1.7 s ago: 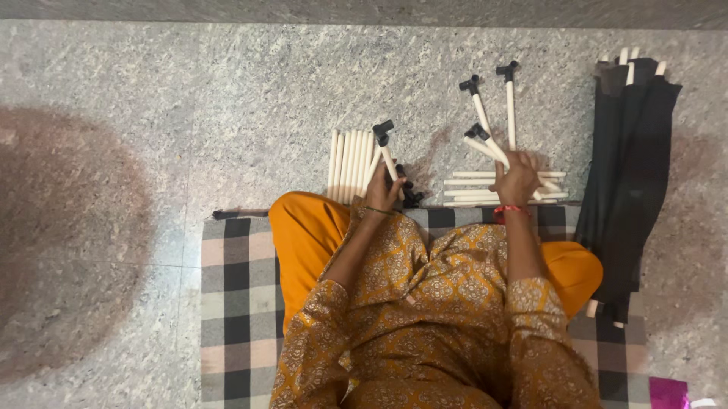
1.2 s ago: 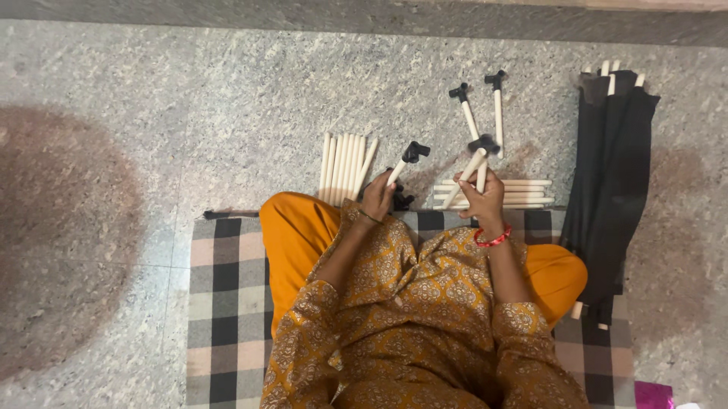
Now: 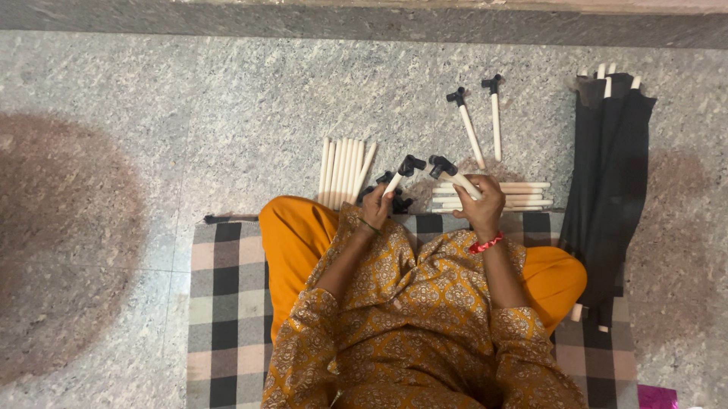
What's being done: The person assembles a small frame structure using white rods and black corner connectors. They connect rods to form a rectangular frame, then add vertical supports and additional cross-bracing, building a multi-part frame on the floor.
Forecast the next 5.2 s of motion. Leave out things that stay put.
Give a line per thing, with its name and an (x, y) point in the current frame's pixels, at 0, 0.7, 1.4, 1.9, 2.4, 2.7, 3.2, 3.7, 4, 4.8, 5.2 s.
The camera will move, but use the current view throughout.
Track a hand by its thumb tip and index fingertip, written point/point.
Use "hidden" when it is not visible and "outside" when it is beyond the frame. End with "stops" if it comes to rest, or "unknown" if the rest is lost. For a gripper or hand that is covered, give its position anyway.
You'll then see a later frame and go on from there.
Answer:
short white rod with black corner connector: (396, 180) (404, 176) (362, 169) (363, 193) (362, 170) (328, 178) (334, 177) (343, 180) (343, 178) (363, 180) (371, 179)
short white rod with black corner connector: (457, 180) (469, 185) (548, 188) (536, 194) (527, 190) (535, 180) (517, 182) (517, 183) (515, 186) (531, 195) (540, 188)
long white rod: (469, 187) (494, 197) (452, 161) (460, 169) (452, 165) (423, 149) (429, 153) (431, 154) (432, 155) (467, 175) (478, 171)
left hand: (390, 190)/(390, 191) (399, 193)/(392, 190) (375, 150)/(375, 156) (381, 148)/(383, 161) (372, 149)/(373, 157) (337, 151)/(342, 163) (343, 152)/(350, 163) (346, 152)/(352, 164) (350, 154)/(355, 165) (379, 157)/(374, 168) (394, 158)/(387, 167)
right hand: (455, 188)/(464, 179) (465, 188)/(471, 181) (524, 174)/(528, 156) (528, 184)/(524, 171) (524, 181)/(520, 161) (532, 178)/(537, 161) (516, 179)/(507, 171) (516, 178)/(506, 170) (516, 180)/(508, 175) (571, 182)/(572, 173) (577, 175)/(582, 168)

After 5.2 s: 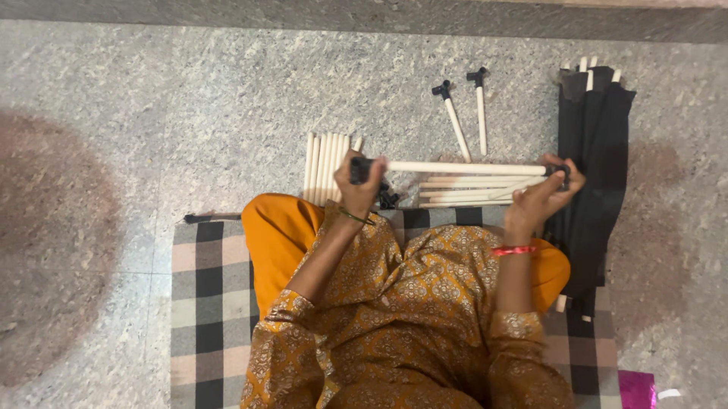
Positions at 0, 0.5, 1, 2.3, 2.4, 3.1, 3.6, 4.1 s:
short white rod with black corner connector: (358, 177) (376, 163) (372, 163) (357, 149) (361, 139) (341, 77) (345, 21) (360, 47)
short white rod with black corner connector: (526, 185) (544, 185) (546, 188) (535, 172) (515, 166) (489, 55) (494, 24) (499, 44)
long white rod: (465, 168) (473, 167) (469, 169) (452, 147) (453, 143) (422, 39) outside outside
left hand: (381, 156)/(374, 165) (397, 151)/(381, 127) (386, 141)/(390, 136) (369, 134)/(367, 123) (371, 126)/(369, 115) (346, 58)/(336, 47) outside outside
right hand: (562, 172)/(567, 164) (562, 184)/(562, 175) (558, 193)/(555, 181) (529, 175)/(563, 155) (524, 173)/(552, 154) (475, 179)/(485, 171) (458, 184)/(466, 175) (455, 186)/(466, 173)

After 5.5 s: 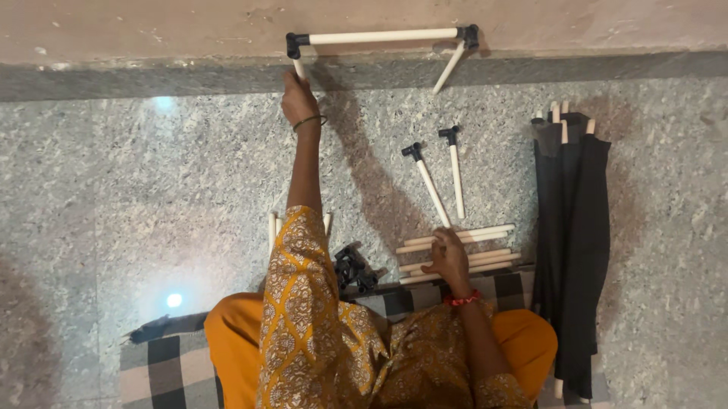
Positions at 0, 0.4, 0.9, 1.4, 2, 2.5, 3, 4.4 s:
short white rod with black corner connector: (300, 70) (302, 72) (317, 106) stops
short white rod with black corner connector: (453, 61) (454, 66) (443, 90) stops
long white rod: (383, 36) (383, 37) (392, 54) stops
long white rod: (458, 235) (458, 235) (458, 235) (458, 235) (458, 235) (458, 235) (452, 240) (458, 214)
left hand: (303, 77)/(296, 74) (307, 82)/(298, 74) (318, 159)/(300, 142) (305, 241)/(304, 244) (330, 258)/(320, 256) (325, 261)/(313, 259) (325, 260)/(316, 259) (377, 275)/(367, 272)
right hand: (423, 260)/(435, 234) (430, 251)/(436, 238) (426, 249)/(430, 239) (433, 253)/(438, 242) (437, 257)/(437, 247) (443, 269)/(443, 244) (438, 244)/(438, 245) (464, 231)/(469, 227)

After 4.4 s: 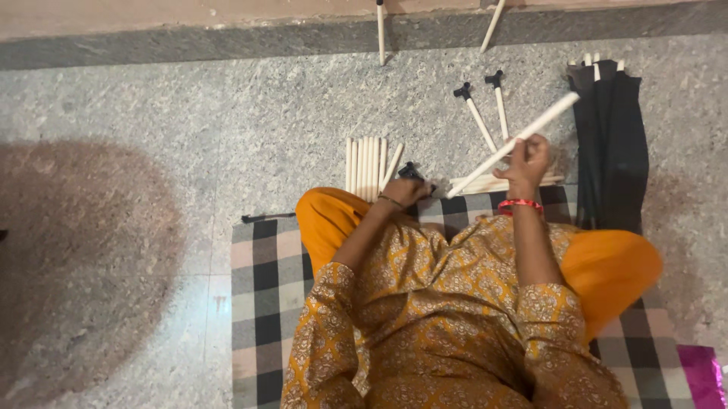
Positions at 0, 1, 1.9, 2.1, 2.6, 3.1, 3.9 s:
long white rod: (513, 144) (419, 144) (389, 134) (382, 145) (469, 173) (523, 156) (524, 166)
left hand: (431, 190)/(421, 191) (413, 166)/(413, 164) (394, 156)/(396, 152) (387, 165)/(388, 160) (468, 202)/(465, 176) (446, 235)/(440, 232) (471, 255)/(451, 252)
right hand: (518, 139)/(523, 136) (421, 135)/(419, 135) (455, 165)/(451, 163) (469, 171)/(465, 167) (465, 185)/(464, 179) (522, 163)/(525, 152) (519, 171)/(521, 162)

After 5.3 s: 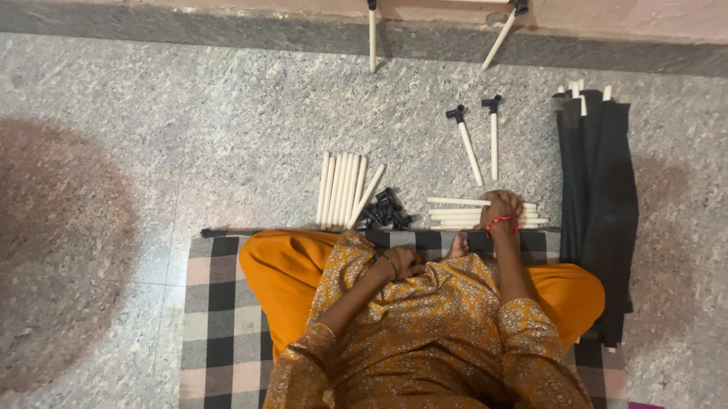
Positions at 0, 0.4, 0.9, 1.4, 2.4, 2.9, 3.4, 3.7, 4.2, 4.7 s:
short white rod with black corner connector: (373, 36) (373, 36) (365, 22) (347, 96) (352, 184) (325, 194) (326, 194) (376, 213) (383, 217) (382, 219)
short white rod with black corner connector: (502, 36) (502, 36) (504, 40) (516, 93) (530, 253) (589, 249) (486, 263) (469, 233) (490, 224) (466, 240)
long white rod: (443, 2) (443, 2) (444, 4) (435, 61) (448, 204) (322, 92) (425, 165) (476, 196) (492, 192) (430, 141)
left hand: (427, 270)/(413, 273) (383, 66)/(369, 50) (371, 4)/(361, 7) (339, 68)/(343, 66) (367, 156)/(369, 168) (290, 134)/(311, 147) (327, 158)/(333, 166) (389, 200)/(383, 196) (395, 207)/(398, 203) (388, 219)/(385, 196)
right hand: (483, 207)/(481, 200) (481, 206)/(482, 199) (480, 210)/(480, 203) (468, 214)/(484, 199) (534, 245)/(532, 235) (621, 274)/(614, 262) (524, 251)/(514, 203) (549, 223)/(522, 187) (584, 213)/(541, 189) (487, 200)/(491, 190)

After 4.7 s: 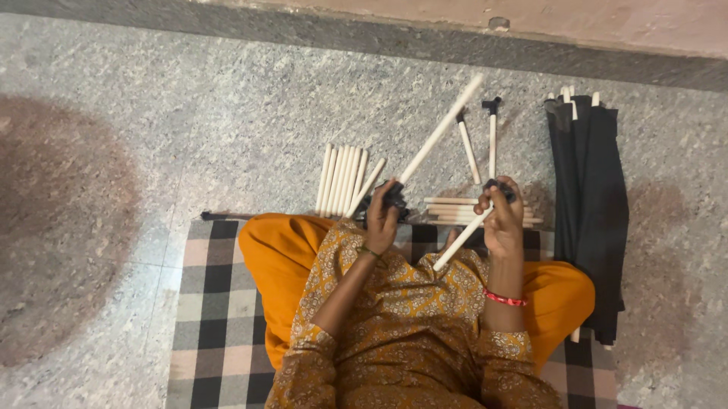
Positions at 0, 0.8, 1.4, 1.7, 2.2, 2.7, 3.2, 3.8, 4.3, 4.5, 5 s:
short white rod with black corner connector: (390, 202) (395, 204) (391, 216) (389, 230) (394, 233) (386, 234) (386, 231) (381, 241) (385, 281) stops
short white rod with black corner connector: (469, 231) (470, 222) (528, 214) (525, 216) (522, 233) (515, 232) (518, 208) (492, 175) (499, 192) (499, 192) (507, 195)
long white rod: (440, 130) (425, 124) (416, 132) (405, 134) (399, 138) (398, 132) (405, 134) (419, 145) (455, 186) stops
short white rod with black corner connector: (468, 147) (468, 147) (468, 147) (468, 147) (468, 147) (468, 147) (468, 147) (485, 135) (505, 151) (505, 152) (512, 155)
left hand: (395, 205)/(394, 181) (402, 207)/(400, 189) (393, 209)/(391, 196) (392, 212)/(397, 200) (392, 212)/(399, 192) (389, 200)/(396, 187) (390, 198)/(390, 173) (391, 208)/(394, 188) (407, 245)/(415, 222) (410, 244)/(417, 221) (411, 242)/(419, 218)
right hand: (493, 188)/(497, 180) (472, 205)/(471, 185) (488, 197)/(498, 189) (479, 199)/(487, 195) (479, 199)/(478, 193) (486, 202)/(492, 192) (481, 170)/(484, 162) (478, 160)/(486, 154) (484, 180)/(492, 174) (483, 180)/(492, 174) (499, 179)/(508, 168)

